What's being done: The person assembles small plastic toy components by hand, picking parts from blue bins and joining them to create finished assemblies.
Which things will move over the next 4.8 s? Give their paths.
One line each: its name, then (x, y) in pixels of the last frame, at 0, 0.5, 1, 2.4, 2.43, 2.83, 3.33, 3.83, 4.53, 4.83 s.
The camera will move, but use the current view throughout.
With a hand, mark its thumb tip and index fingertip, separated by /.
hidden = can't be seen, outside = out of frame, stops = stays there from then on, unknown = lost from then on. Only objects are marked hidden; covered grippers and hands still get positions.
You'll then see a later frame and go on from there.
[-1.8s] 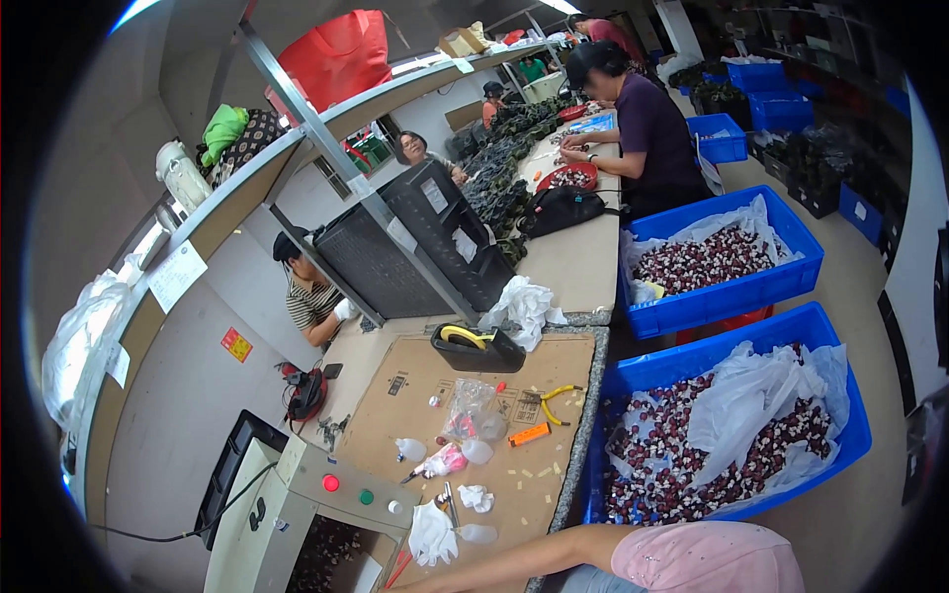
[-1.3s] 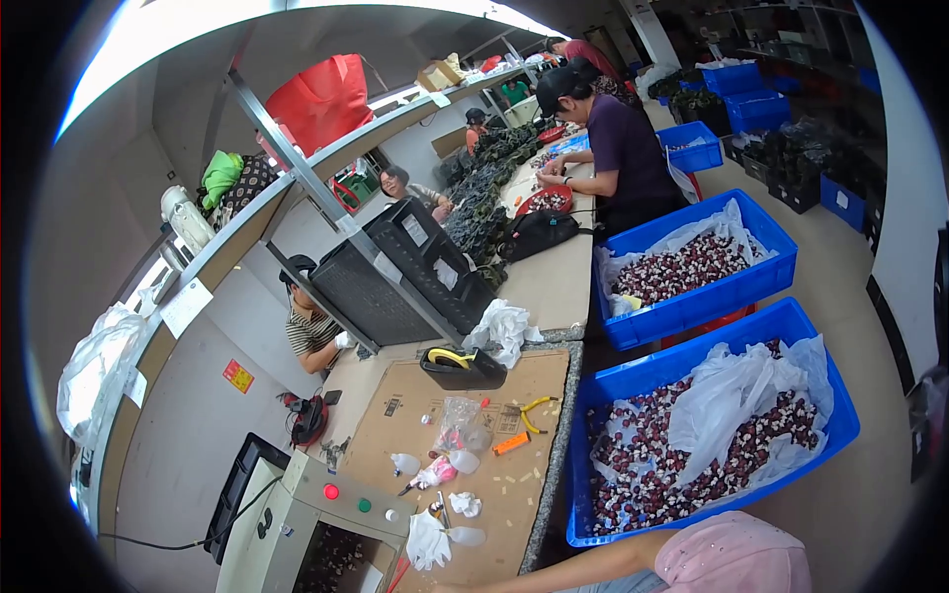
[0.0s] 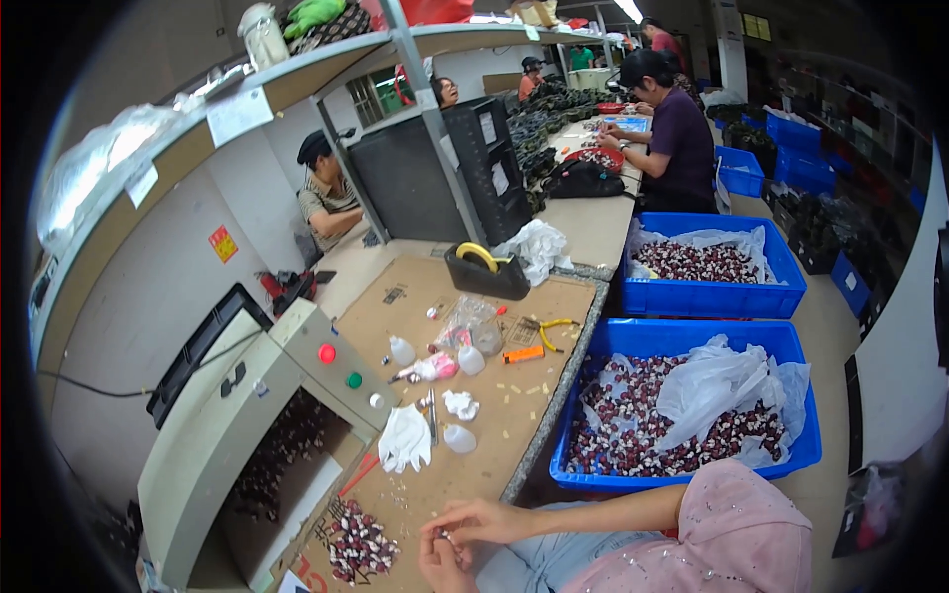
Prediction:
maroon and white toy figurine: (445, 538) (435, 522) (430, 540) (423, 551) (422, 553) (400, 587) outside outside hidden hidden
maroon and white toy figurine: hidden hidden hidden hidden hidden (390, 544) (410, 548) outside outside hidden
maroon and white toy figurine: hidden hidden hidden hidden hidden hidden hidden (384, 546) (403, 549) (414, 558)
left hand: (442, 535)/(439, 521) (432, 524)/(434, 516) (427, 541)/(434, 534) (412, 555)/(429, 539) (411, 556)/(428, 540) (397, 592)/(405, 577) (410, 580)/(422, 587) outside/(405, 586) outside (412, 585)/(421, 585)
right hand: (451, 541)/(424, 529) (444, 524)/(420, 518) (438, 543)/(416, 536) (431, 501)/(411, 487) (430, 502)/(411, 489) (408, 545)/(397, 531) (422, 552)/(410, 539) (397, 561)/(377, 549) (415, 559)/(387, 533) (428, 566)/(397, 544)

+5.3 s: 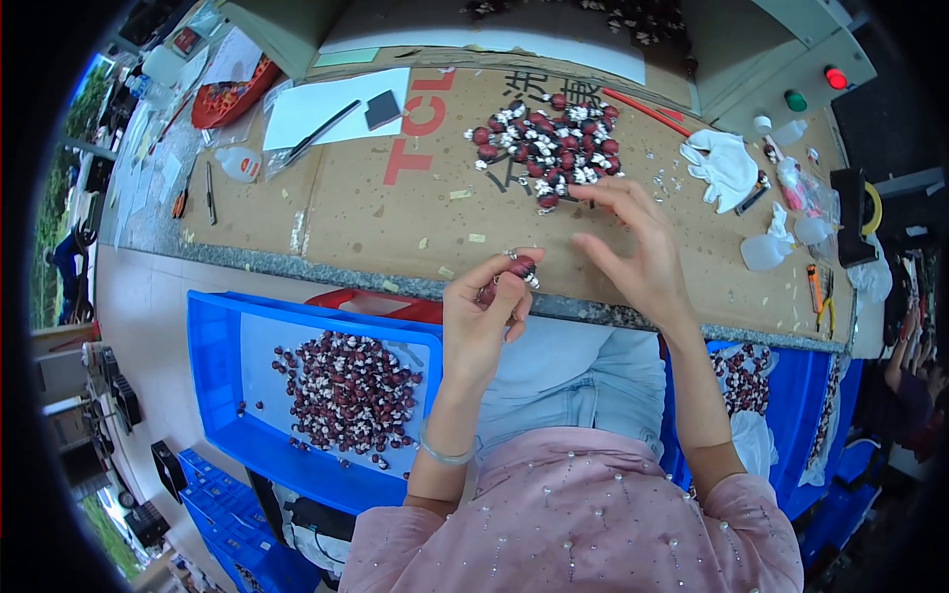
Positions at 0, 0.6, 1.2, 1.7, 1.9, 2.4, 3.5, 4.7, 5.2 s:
maroon and white toy figurine: (523, 268) (516, 289) hidden hidden hidden hidden hidden hidden hidden
maroon and white toy figurine: (547, 200) (611, 243) (601, 288) (542, 267) (538, 264) (503, 279) hidden hidden hidden
maroon and white toy figurine: hidden hidden hidden hidden hidden (542, 185) (570, 268) (594, 273) (591, 268)
left hand: (523, 272)/(538, 258) (491, 268)/(532, 280) (589, 294)/(593, 286) (535, 272)/(543, 245) (534, 270)/(541, 242) (476, 256)/(507, 263) (562, 275)/(560, 255) (596, 287)/(589, 256) (592, 294)/(580, 250)
right hand: (584, 248)/(576, 199) (600, 255)/(593, 229) (612, 302)/(604, 264) (566, 192)/(575, 167) (574, 188)/(581, 172) (550, 197)/(555, 175) (584, 287)/(584, 248) (600, 280)/(611, 265) (611, 281)/(614, 261)

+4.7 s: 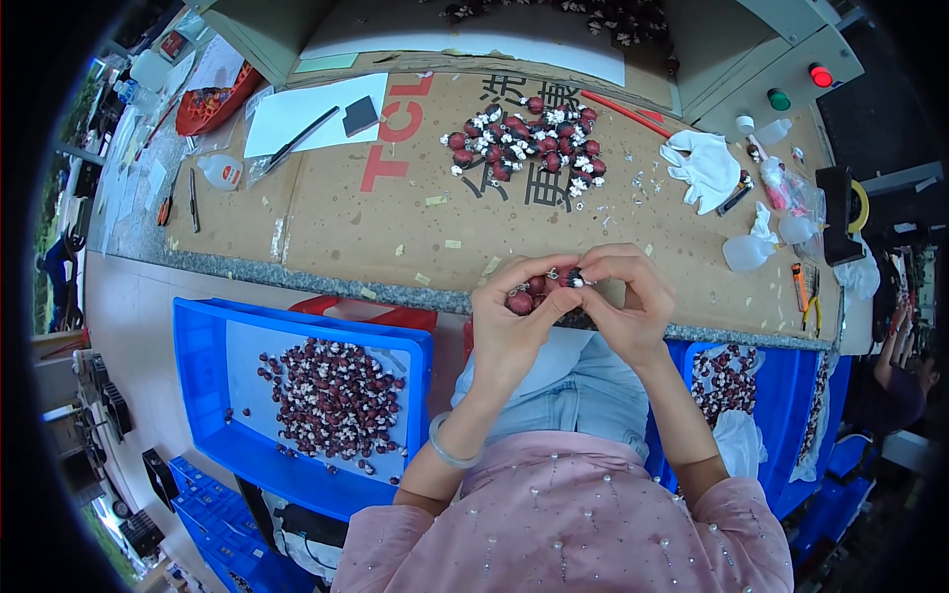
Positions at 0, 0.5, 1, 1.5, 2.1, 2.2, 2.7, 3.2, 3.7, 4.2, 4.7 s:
maroon and white toy figurine: (571, 277) (568, 273) (552, 275) (526, 299) hidden hidden hidden hidden hidden hidden hidden
maroon and white toy figurine: (578, 184) (578, 184) (578, 184) (585, 189) (587, 249) (591, 254) (541, 266) (544, 266) hidden hidden hidden
maroon and white toy figurine: hidden hidden hidden hidden (597, 168) (597, 168) (597, 168) (596, 167) (619, 221) (625, 254) (604, 271)
left hand: (574, 292)/(566, 260) (569, 299)/(557, 254) (556, 291)/(550, 260) (510, 266)/(528, 286) (564, 286)/(555, 251) (569, 290)/(557, 255) (540, 274)/(565, 262) (530, 273)/(560, 258) (532, 266)/(548, 281) (568, 275)/(580, 271) (586, 282)/(589, 262)
right hand: (577, 284)/(587, 269) (589, 285)/(592, 265) (607, 219)/(606, 191) (590, 202)/(596, 178) (588, 267)/(596, 214) (591, 271)/(596, 218) (620, 219)/(617, 172) (591, 180)/(604, 153) (619, 235)/(636, 181) (634, 263)/(637, 203) (604, 280)/(645, 218)

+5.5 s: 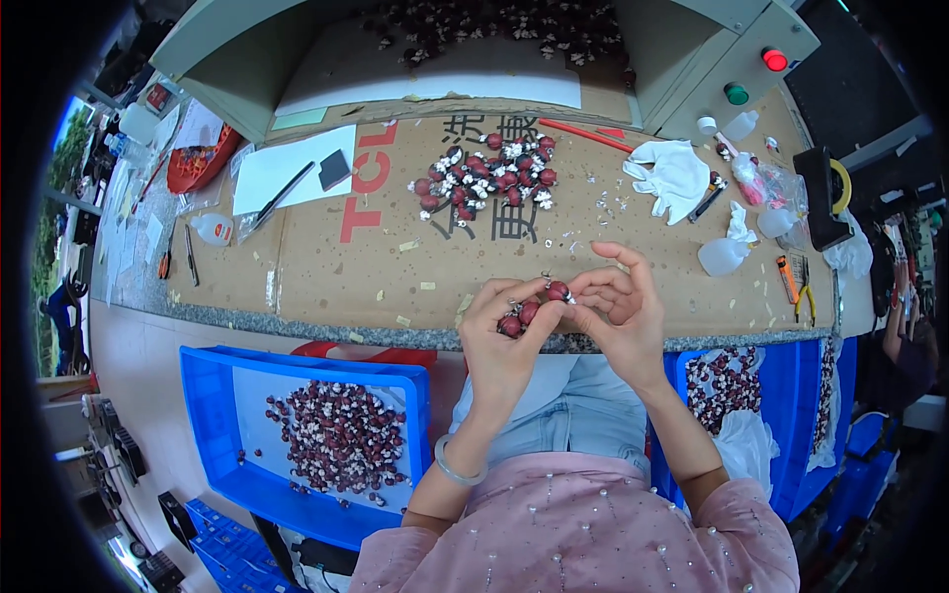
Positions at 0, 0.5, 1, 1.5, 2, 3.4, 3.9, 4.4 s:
maroon and white toy figurine: (559, 292) (552, 295) (563, 312) (567, 321) (524, 287) hidden hidden hidden
maroon and white toy figurine: (541, 197) (541, 197) (541, 197) (541, 197) (541, 197) (572, 327) (515, 326) (494, 325)
left hand: (556, 308)/(545, 282) (535, 292)/(535, 283) (546, 296)/(547, 297) (550, 306)/(553, 307) (515, 290)/(531, 275) (550, 338)/(546, 310) (519, 337)/(512, 306) (497, 329)/(493, 298)
right hand: (572, 308)/(598, 245) (569, 320)/(588, 265) (578, 344)/(573, 299) (582, 346)/(572, 310) (565, 207)/(569, 177) (580, 329)/(582, 311) (569, 275)/(564, 245) (562, 190)/(562, 161)

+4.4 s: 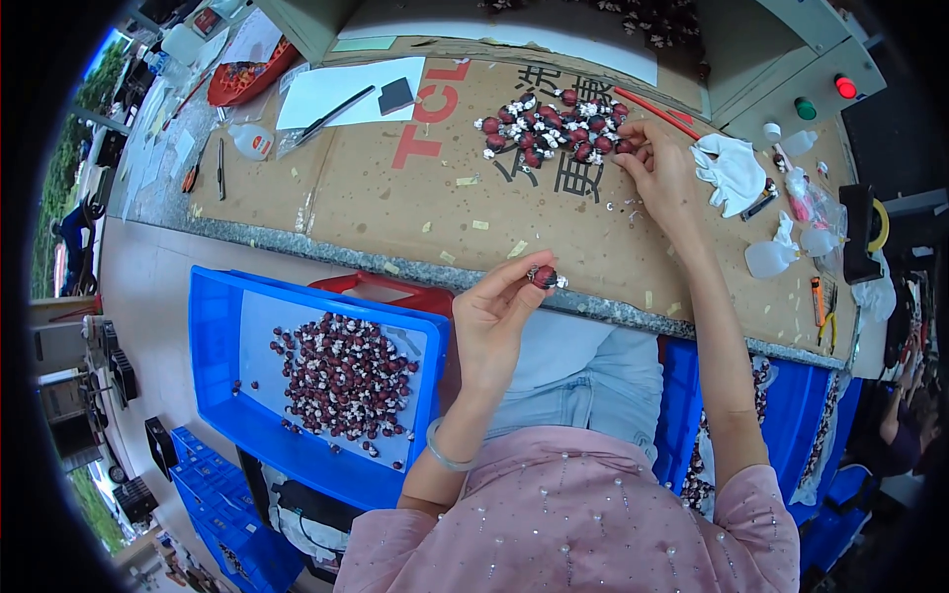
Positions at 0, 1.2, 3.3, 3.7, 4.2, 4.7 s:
maroon and white toy figurine: (546, 277) (542, 311) hidden hidden hidden hidden
maroon and white toy figurine: (626, 145) (587, 295) (558, 294) hidden hidden hidden
maroon and white toy figurine: hidden hidden (594, 284) (560, 277) (555, 272) hidden
maroon and white toy figurine: hidden (614, 145) (614, 145) (610, 143) (628, 158) (628, 256)
left hand: (543, 285)/(543, 252) (580, 297)/(578, 266) (586, 284)/(588, 272) (548, 273)/(566, 259) (523, 257)/(553, 261) (584, 271)/(592, 273)
right hand: (623, 162)/(627, 134) (613, 289)/(603, 251) (615, 295)/(619, 258) (607, 166)/(607, 133) (627, 173)/(622, 149) (625, 268)/(619, 237)

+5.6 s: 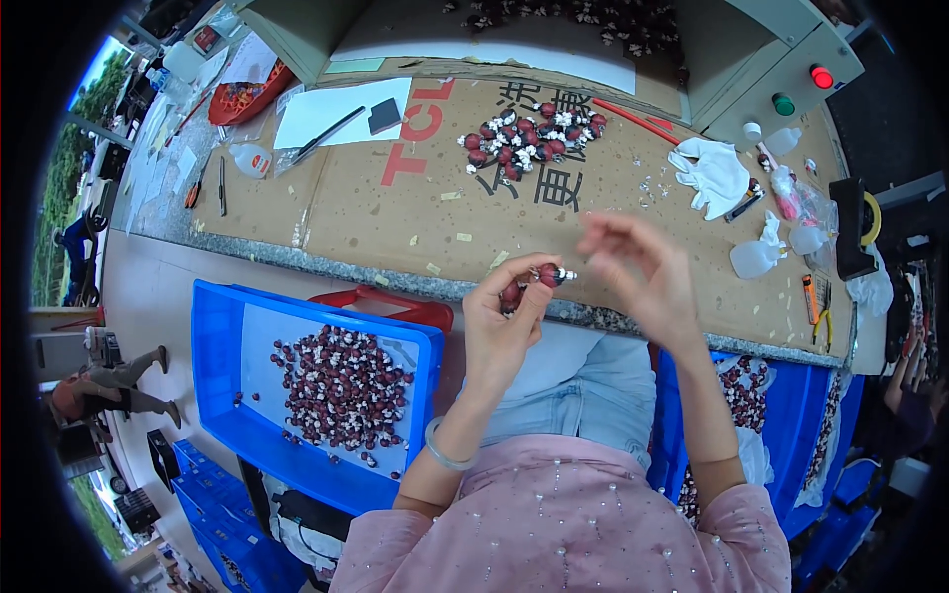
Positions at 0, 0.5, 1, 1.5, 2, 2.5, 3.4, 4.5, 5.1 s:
maroon and white toy figurine: hidden (567, 153) (591, 154) (628, 125) (611, 207) (518, 293) (545, 294) stops
left hand: (551, 279)/(556, 259) (531, 279)/(538, 260) (559, 287)/(581, 291) (509, 289)/(531, 285) (458, 274)/(492, 312) (512, 300)/(514, 283) (546, 310)/(535, 279) (556, 310)/(541, 304) (561, 313)/(528, 307)
right hand: (600, 260)/(592, 220) (564, 169)/(563, 145) (587, 169)/(596, 152) (639, 133)/(620, 121) (616, 226)/(591, 199) (543, 309)/(532, 272) (574, 301)/(584, 273) (570, 292)/(562, 257) (565, 299)/(561, 270)

